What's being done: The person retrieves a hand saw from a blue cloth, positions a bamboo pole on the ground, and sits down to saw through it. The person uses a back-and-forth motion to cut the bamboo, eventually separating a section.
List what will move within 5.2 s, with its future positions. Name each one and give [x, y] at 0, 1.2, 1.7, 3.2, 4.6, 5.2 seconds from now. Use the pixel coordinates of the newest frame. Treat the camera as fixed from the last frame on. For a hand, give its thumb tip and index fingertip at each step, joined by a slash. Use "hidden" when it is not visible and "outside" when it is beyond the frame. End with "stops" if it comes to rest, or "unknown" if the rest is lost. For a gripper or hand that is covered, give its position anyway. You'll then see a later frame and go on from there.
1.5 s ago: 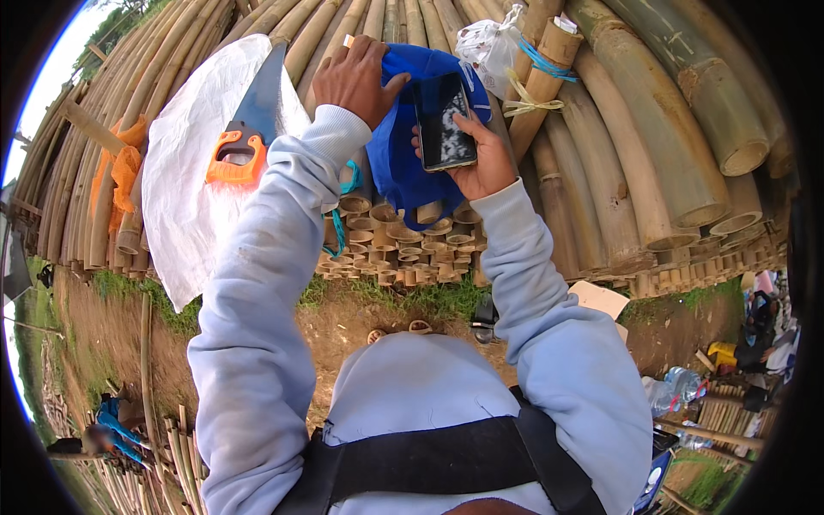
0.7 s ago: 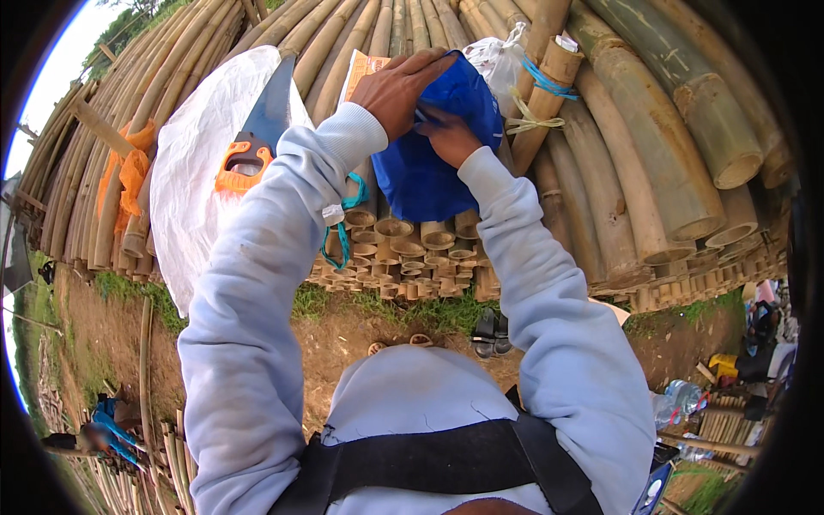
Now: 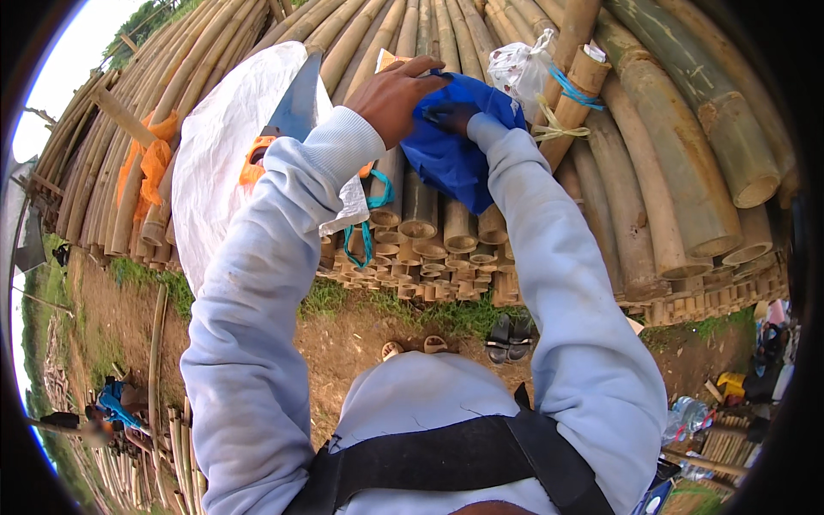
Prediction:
blue cloth bag: [457, 144] [468, 147] [465, 147] [477, 133] [450, 127] [457, 120]
left hand: [395, 99]/[445, 75] [501, 230]/[470, 205] [500, 194]/[497, 179] [477, 103]/[469, 165] [424, 138]/[428, 115] [313, 392]/[309, 381]
right hand: [423, 124]/[420, 117] [448, 343]/[449, 325] [421, 370]/[402, 353] [482, 164]/[482, 139] [459, 113]/[476, 88] [499, 57]/[503, 33]

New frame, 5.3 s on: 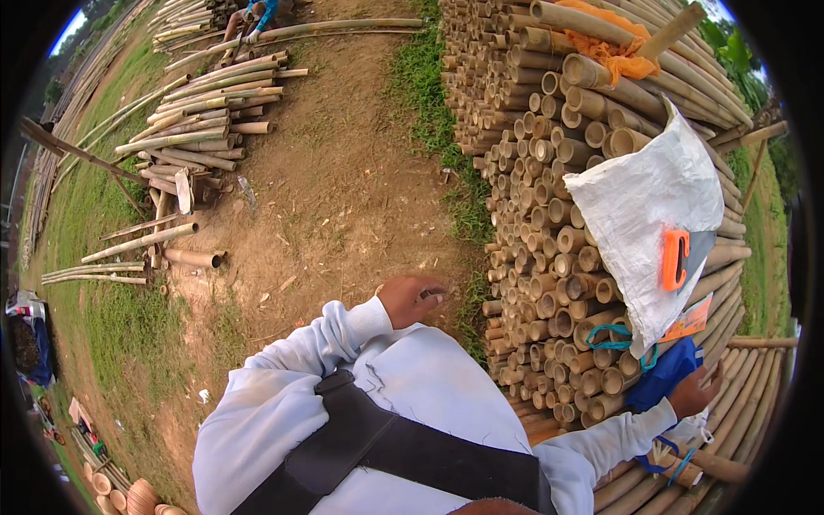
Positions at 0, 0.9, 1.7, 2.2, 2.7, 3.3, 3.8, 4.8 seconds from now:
hand saw with orange handle: [686, 256] [691, 247] hidden hidden hidden [706, 287] [693, 131] [248, 90]
left hand: [438, 302]/[444, 291] [363, 275]/[359, 261] [335, 244]/[333, 234] [326, 286]/[326, 287] [331, 338]/[334, 342] [326, 274]/[325, 276] [325, 239]/[323, 249] [258, 222]/[263, 235]
right hand: [704, 365]/[718, 362] [677, 252]/[686, 255] [663, 204]/[682, 211] [667, 215]/[681, 220] [679, 253]/[688, 259] [699, 289]/[708, 292] [670, 136]/[696, 159] [236, 78]/[240, 80]

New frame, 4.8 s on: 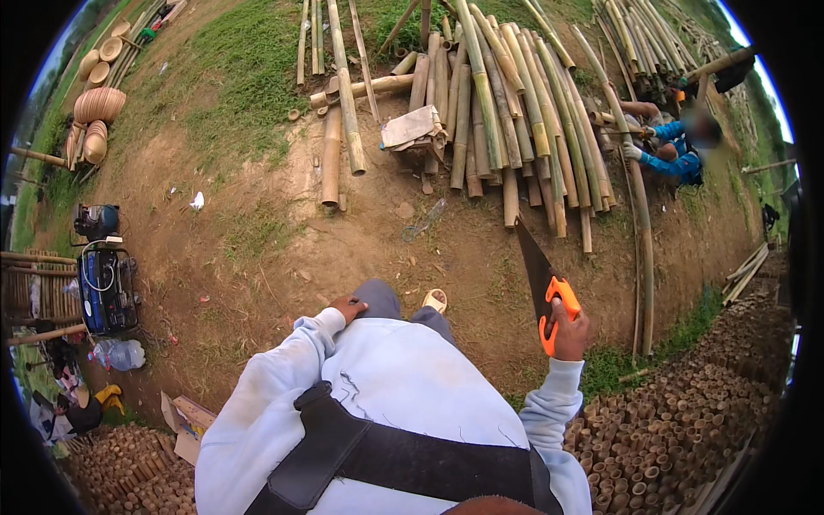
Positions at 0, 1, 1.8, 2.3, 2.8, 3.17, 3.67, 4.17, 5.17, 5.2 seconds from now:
hand saw with orange handle: [543, 286] [391, 68] [403, 80] [405, 92] stops
long pale green bamboo pole: [345, 84] [345, 84] [347, 107] [341, 129] [336, 145] stops
low wooden stool with sack padding: [413, 133] [413, 133] [413, 133] [412, 138] [415, 149] [442, 175] [451, 234] [457, 242] [400, 183] [400, 183]
left hand: [367, 309]/[358, 303] [382, 271]/[381, 273] [376, 182]/[352, 183] [361, 190]/[339, 192] [352, 189]/[332, 193] [360, 209]/[345, 197] [401, 282]/[402, 279] [392, 285]/[393, 282] [420, 272]/[411, 274] [428, 281]/[419, 281]
right hand: [555, 299]/[554, 298] [397, 98]/[397, 91] [412, 103]/[409, 96] [417, 142]/[428, 135] [432, 154]/[436, 156] [466, 183]/[470, 184] [469, 245]/[474, 249] [476, 249]/[487, 249] [442, 187]/[439, 193] [442, 182]/[441, 187]

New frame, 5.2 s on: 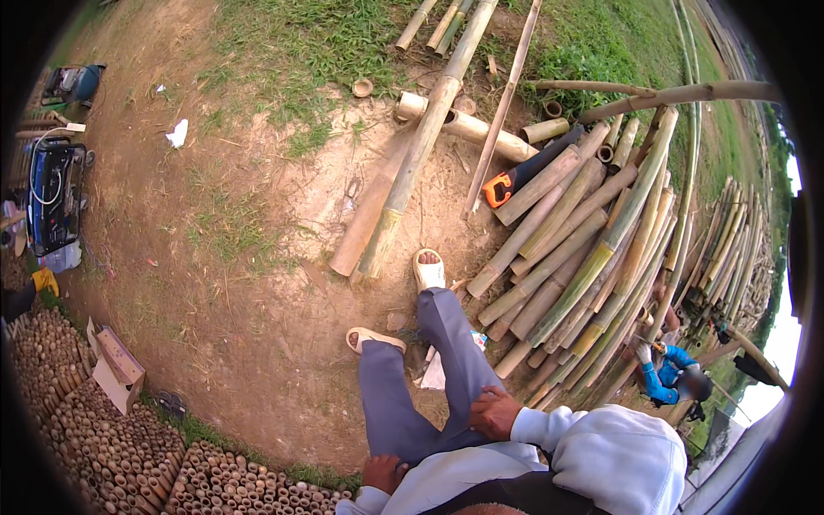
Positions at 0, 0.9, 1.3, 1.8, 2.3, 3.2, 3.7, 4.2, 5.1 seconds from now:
long pale green bamboo pole: [429, 126] [410, 164] [427, 126] [427, 135] [389, 203] [379, 215] [390, 188] [377, 205] [376, 175]
left hand: [403, 472]/[395, 461] [382, 250]/[358, 229] [393, 234]/[360, 213] [373, 261]/[348, 242] [314, 385]/[291, 375] [328, 351]/[302, 341] [356, 307]/[331, 291] [321, 359]/[307, 354] [313, 361]/[295, 355]
right hand: [477, 433]/[472, 428] [435, 297]/[426, 281] [438, 291]/[435, 279] [429, 294]/[429, 281] [418, 303]/[417, 286] [431, 298]/[430, 283] [420, 304]/[418, 290] [421, 290]/[416, 272] [471, 149]/[470, 155]

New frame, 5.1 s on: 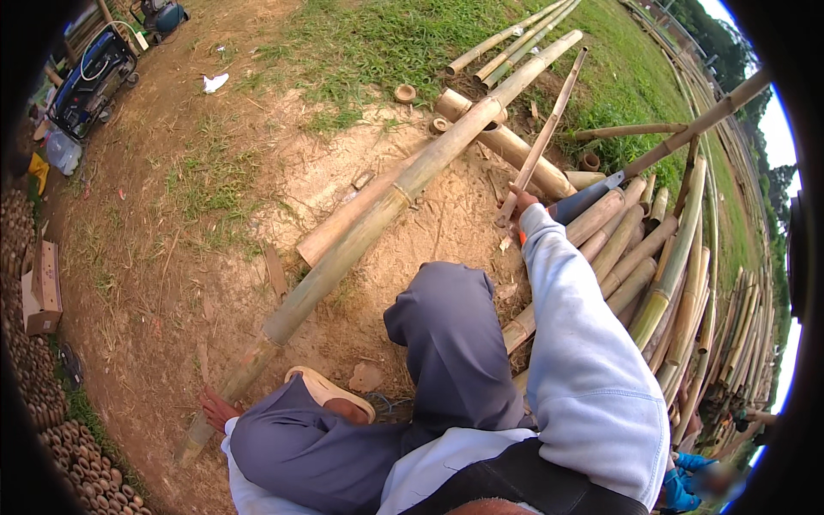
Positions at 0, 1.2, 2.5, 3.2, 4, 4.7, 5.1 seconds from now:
long pale green bamboo pole: [389, 206] [350, 253] [350, 253] [350, 253] [341, 278] [357, 270] [345, 278]
thin split bamboo strip: [546, 133] [337, 50] [280, 314] [285, 315] [309, 290] [302, 308] [273, 339]
left hand: [237, 408]/[216, 391] [117, 325]/[140, 293] [256, 341]/[269, 324] [257, 347]/[270, 333] [301, 335]/[263, 310] [323, 315]/[307, 296] [312, 324]/[297, 308]
right hand: [507, 183]/[504, 194] [516, 172]/[525, 168] [402, 220]/[364, 215] [410, 208]/[378, 194] [387, 211]/[367, 206] [416, 219]/[374, 205] [401, 220]/[369, 210]

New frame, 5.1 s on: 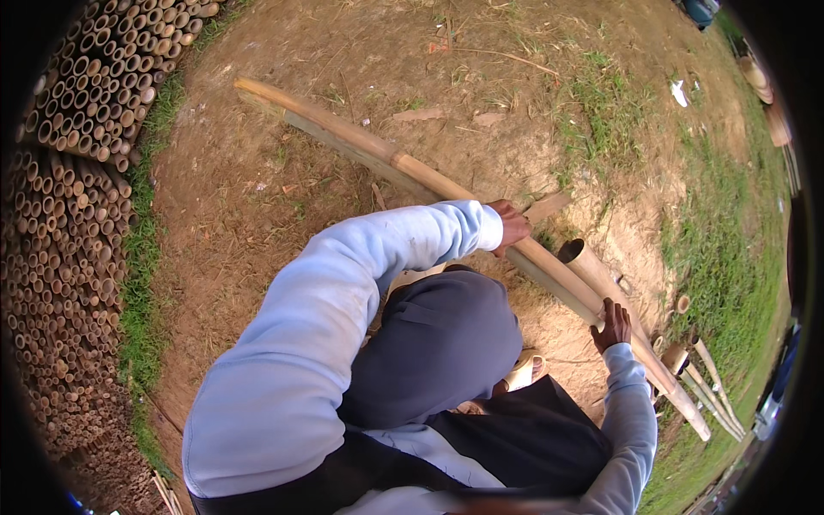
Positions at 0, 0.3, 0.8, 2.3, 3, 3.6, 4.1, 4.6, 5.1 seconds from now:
long pale green bamboo pole: [530, 268] [495, 221] [457, 187] [560, 288] stops
thin split bamboo strip: [457, 193] [448, 174] [422, 182] [439, 161] [494, 216] [517, 233] [486, 213] [464, 201] [493, 221]
left hand: [497, 253]/[512, 233] [433, 192]/[458, 165] [372, 162]/[390, 135] [383, 144]/[383, 118] [478, 246]/[498, 206] [480, 233]/[492, 209] [427, 199]/[452, 176] [409, 196]/[450, 159] [469, 236]/[498, 210]
right hand: [593, 328]/[604, 299] [557, 285]/[565, 252] [496, 231]/[490, 195] [526, 236]/[529, 208] [500, 241]/[509, 215] [560, 277]/[577, 236] [594, 414]/[605, 414] [549, 421]/[566, 427] [560, 419]/[559, 429]

